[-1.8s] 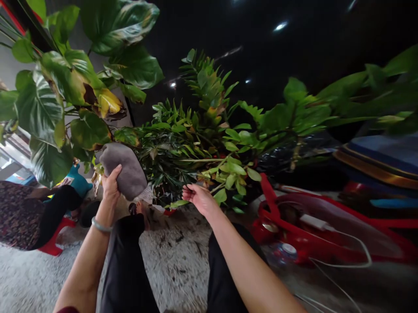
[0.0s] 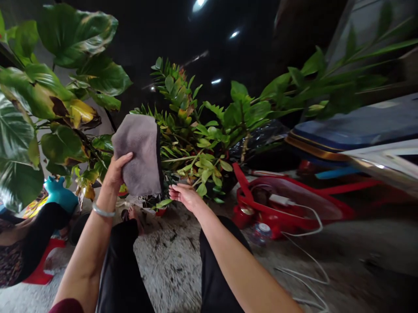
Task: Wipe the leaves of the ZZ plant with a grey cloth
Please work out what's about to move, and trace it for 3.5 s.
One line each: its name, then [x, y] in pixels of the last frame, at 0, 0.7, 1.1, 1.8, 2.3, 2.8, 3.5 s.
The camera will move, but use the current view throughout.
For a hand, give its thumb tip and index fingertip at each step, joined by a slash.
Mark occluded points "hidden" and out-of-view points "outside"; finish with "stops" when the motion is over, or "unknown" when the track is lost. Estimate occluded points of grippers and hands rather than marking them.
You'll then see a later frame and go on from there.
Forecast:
grey cloth: [138, 154] [156, 171] [141, 166] [142, 158] [153, 237] [161, 216] [160, 221]
left hand: [134, 156]/[133, 152] [155, 170]/[154, 168] [138, 165]/[138, 160] [137, 159]/[136, 158] [151, 229]/[152, 224] [150, 221]/[149, 217] [120, 195]/[120, 197]
right hand: [169, 186]/[171, 188] [168, 187]/[174, 189] [169, 188]/[173, 189] [169, 187]/[172, 188] [172, 193]/[172, 193] [150, 225]/[155, 216] [154, 199]/[158, 199]

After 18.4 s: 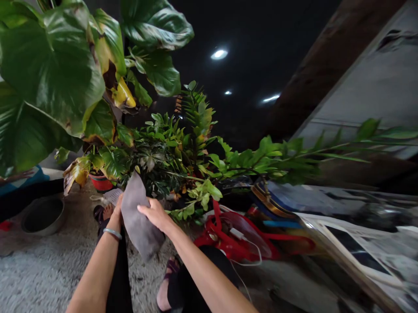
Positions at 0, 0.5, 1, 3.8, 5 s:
grey cloth: [140, 217] [139, 204] [152, 181] [166, 200] [170, 172]
right hand: [138, 207]/[135, 206] [140, 199]/[137, 196] [153, 183]/[153, 182] [170, 190]/[174, 192] [174, 188]/[176, 191]

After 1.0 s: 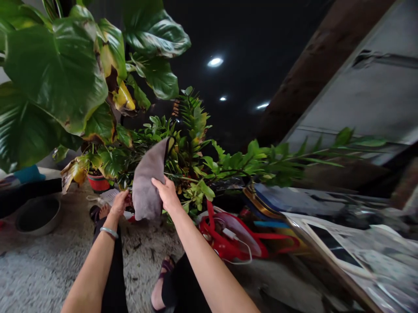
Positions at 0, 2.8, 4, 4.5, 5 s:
grey cloth: [150, 181] [163, 197] [167, 171] [163, 198] [154, 235]
left hand: [130, 188]/[130, 195] [168, 185]/[157, 179] [173, 162]/[160, 157] [166, 186]/[156, 179] [160, 217]/[151, 210]
right hand: [150, 182]/[151, 181] [167, 190]/[170, 192] [171, 189]/[173, 191] stops

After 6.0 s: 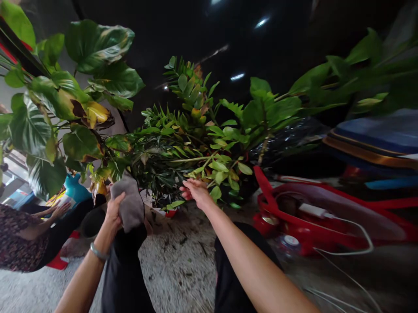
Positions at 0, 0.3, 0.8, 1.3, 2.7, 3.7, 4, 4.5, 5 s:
grey cloth: [125, 198] [111, 188] [132, 205] [151, 214] [142, 169] [152, 201] [149, 192] [152, 177] [146, 170]
right hand: [180, 181]/[185, 183] [181, 182]/[185, 184] [181, 182]/[186, 184] [182, 183]/[186, 185] [180, 183]/[185, 184] [181, 185]/[186, 187] [178, 185]/[185, 187] [177, 185]/[180, 188] [178, 187]/[181, 191]

